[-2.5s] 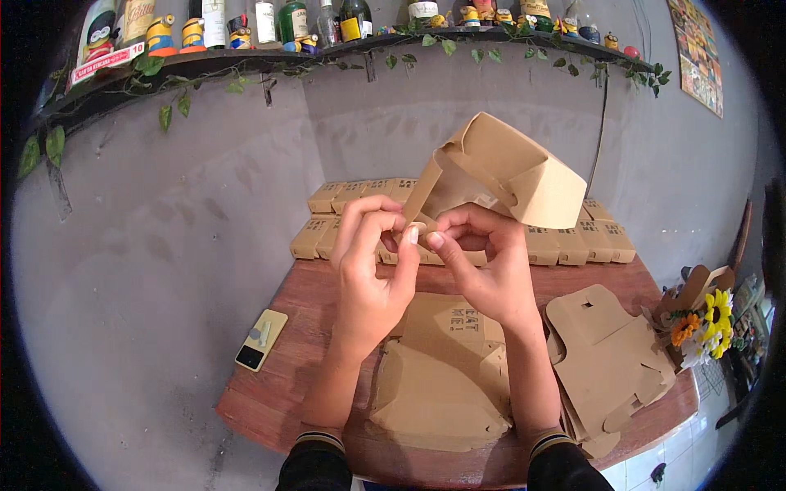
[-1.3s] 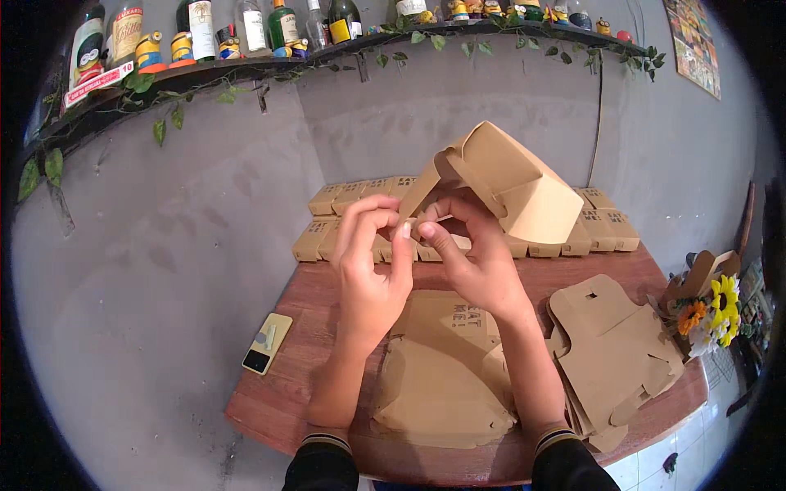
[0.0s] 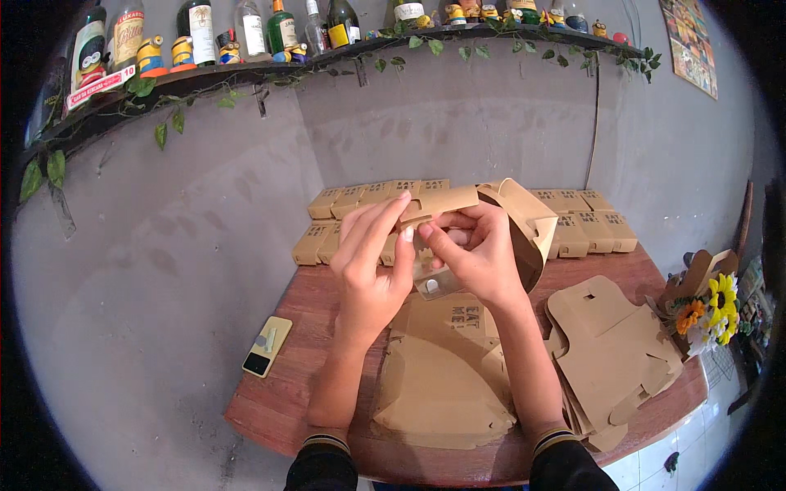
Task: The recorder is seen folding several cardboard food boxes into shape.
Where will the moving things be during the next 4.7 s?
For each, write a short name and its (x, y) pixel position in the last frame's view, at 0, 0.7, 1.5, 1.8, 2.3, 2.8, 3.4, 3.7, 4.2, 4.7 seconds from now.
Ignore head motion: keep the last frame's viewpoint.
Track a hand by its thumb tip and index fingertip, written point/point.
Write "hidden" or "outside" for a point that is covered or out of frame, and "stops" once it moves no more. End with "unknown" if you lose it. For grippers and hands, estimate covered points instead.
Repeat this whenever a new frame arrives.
brown cardboard food box: (491, 223) (434, 203) (433, 209) (436, 203) (445, 204) (438, 199) (444, 214) (452, 230) (453, 228) (461, 239)
left hand: (400, 230)/(407, 197) (355, 221)/(350, 210) (405, 333)/(365, 211) (407, 240)/(372, 218) (408, 240)/(368, 212) (412, 247)/(357, 180) (413, 256)/(356, 187) (417, 279)/(370, 204) (424, 282)/(371, 184) (423, 285)/(375, 216)
right hand: (423, 229)/(423, 220) (417, 293)/(415, 255) (465, 246)/(514, 188) (450, 265)/(512, 187) (470, 250)/(514, 192) (458, 241)/(505, 188) (469, 265)/(505, 190) (484, 281)/(514, 193) (487, 269)/(518, 186) (483, 274)/(533, 160)

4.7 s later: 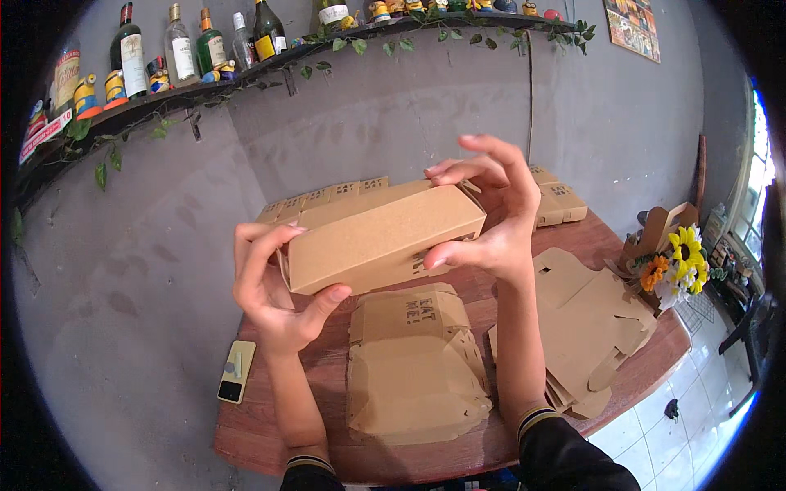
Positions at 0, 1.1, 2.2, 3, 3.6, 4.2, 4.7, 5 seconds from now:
brown cardboard food box: (383, 237) (342, 177) (425, 193) (399, 182) stops
brown cardboard food box: (415, 362) (415, 362) (415, 362) (415, 362) (415, 362) (415, 362) (415, 367) (393, 347)
left hand: (359, 288)/(300, 227) (294, 247)/(243, 209) (103, 377)/(128, 358) (103, 358)/(134, 343) (111, 370)/(132, 350) (151, 353)/(174, 326) (144, 371)/(169, 341) (227, 279)/(207, 235)
right hand: (416, 268)/(452, 145) (387, 225)/(454, 114) (435, 185)/(448, 181) (402, 200)/(399, 184) (363, 259)/(364, 244) (409, 336)/(392, 296) (411, 339)/(397, 296) (390, 308)/(366, 272)

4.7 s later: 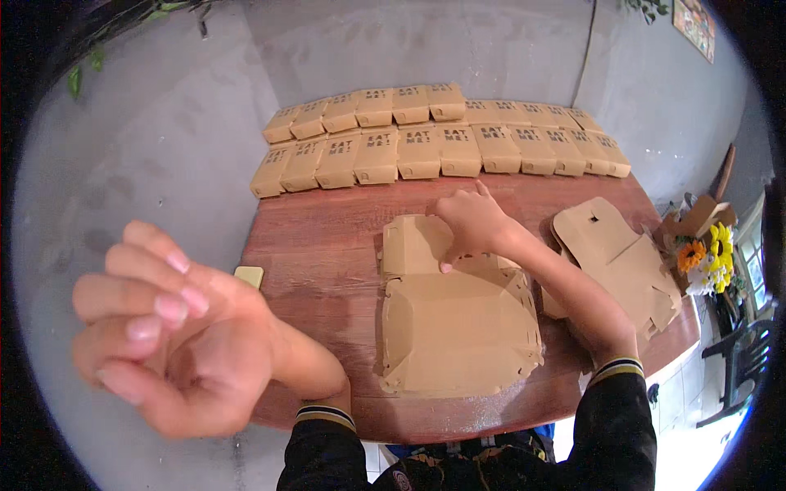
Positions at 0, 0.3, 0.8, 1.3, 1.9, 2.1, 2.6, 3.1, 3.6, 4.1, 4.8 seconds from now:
brown cardboard food box: (457, 304) (450, 283) (392, 77) (433, 169) (447, 54) (490, 76) (502, 122) (522, 147) (522, 130) (524, 116) (545, 125)
left hand: (112, 384)/(140, 330) (254, 182)/(216, 107) (322, 152)/(323, 52) (398, 133)/(383, 118) (368, 136)/(354, 82) (369, 130)/(375, 94) (356, 118)/(346, 111) (376, 133)/(373, 108) (388, 128)/(382, 105) (399, 140)/(405, 102) (402, 150)/(425, 82)
right hand: (453, 270)/(438, 218) (443, 233)/(417, 186) (433, 116)/outside (436, 141)/(442, 129) (421, 167)/(419, 159) (402, 155)/(406, 144) (392, 154)/(397, 146) (394, 162)/(402, 134) (402, 160)/(397, 133) (413, 154)/(395, 124) (427, 149)/(414, 107)

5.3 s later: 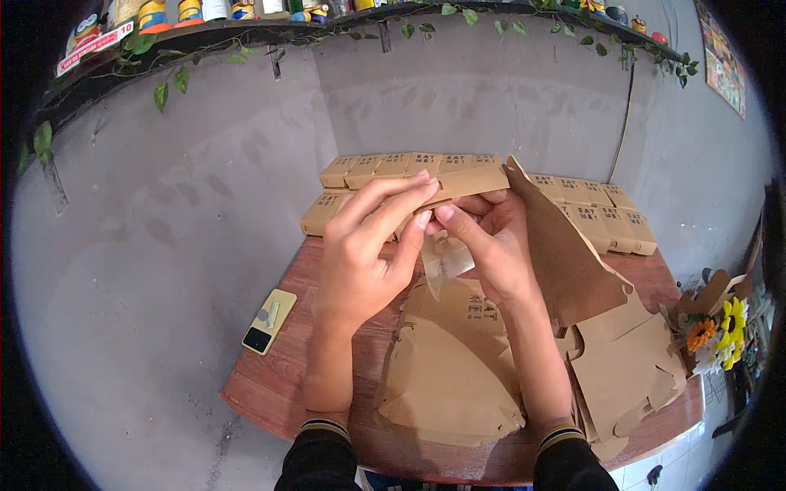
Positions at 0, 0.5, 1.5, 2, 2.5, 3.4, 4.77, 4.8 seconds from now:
brown cardboard food box: (522, 218) (519, 212) (377, 177) (416, 140) (413, 143) (409, 236) (393, 248) (392, 245)
left hand: (420, 217)/(433, 181) (422, 204)/(428, 173) (307, 186)/(304, 169) (432, 212)/(413, 159) (431, 198)/(421, 194) (474, 230)/(461, 200) (450, 218)/(437, 186) (453, 222)/(436, 187)
right hand: (438, 209)/(437, 187) (440, 216)/(443, 194) (436, 223)/(449, 223) (472, 191)/(470, 208) (466, 204)/(462, 191) (490, 179)/(486, 167) (467, 206)/(466, 180) (467, 207)/(465, 181)

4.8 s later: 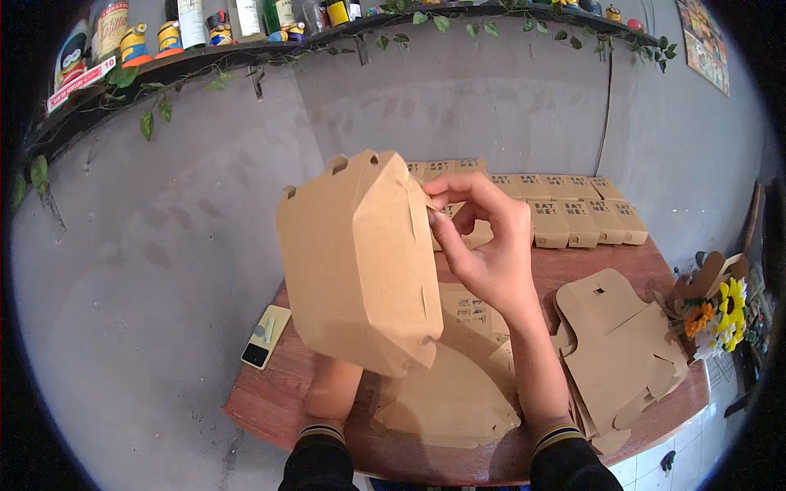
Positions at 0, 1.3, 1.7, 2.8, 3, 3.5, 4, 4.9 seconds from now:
brown cardboard food box: (366, 258) (409, 203) (434, 241) (445, 126) (406, 158) (385, 181) (365, 178) (382, 218)
left hand: (423, 231)/(406, 198) (366, 266)/(431, 172) (376, 217)/(364, 159) (423, 225)/(419, 207) (433, 242)/(440, 220) (407, 244)/(418, 215) (392, 217)/(391, 203) (403, 234)/(409, 206)
right hand: (437, 215)/(433, 189) (479, 202)/(484, 190) (512, 183)/(513, 176) (433, 214)/(465, 148) (431, 216)/(455, 153) (421, 209)/(444, 158) (443, 211)/(427, 197) (438, 214)/(435, 199)

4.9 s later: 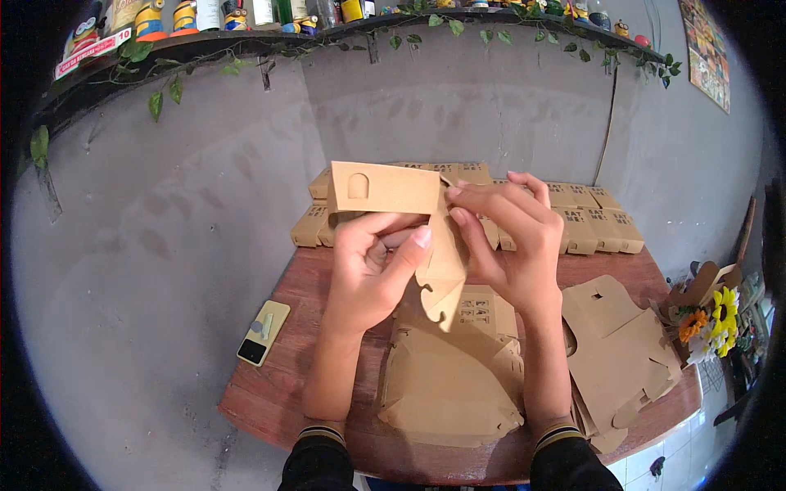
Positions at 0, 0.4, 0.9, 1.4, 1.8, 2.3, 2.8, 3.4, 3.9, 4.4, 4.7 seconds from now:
brown cardboard food box: (405, 215) (393, 211) (388, 199) (361, 211) (344, 200) (387, 197) (398, 174) (423, 274) (439, 300) (449, 293) (438, 291)
left hand: (427, 231)/(432, 204) (405, 221)/(402, 183) (419, 231)/(409, 184) (419, 220)/(406, 192) (383, 209)/(367, 179) (363, 286)/(392, 168) (403, 242)/(417, 222) (422, 222)/(423, 227) (450, 243)/(452, 254) (456, 266)/(458, 233) (452, 253)/(445, 201)
right hand: (459, 214)/(458, 199) (444, 286)/(433, 231) (445, 245)/(452, 228) (441, 218)/(447, 208) (416, 270)/(411, 206) (426, 218)/(462, 160) (472, 196)/(500, 134) (462, 225)/(447, 211) (472, 271)/(467, 257) (485, 247)/(486, 236) (505, 255)/(459, 205)

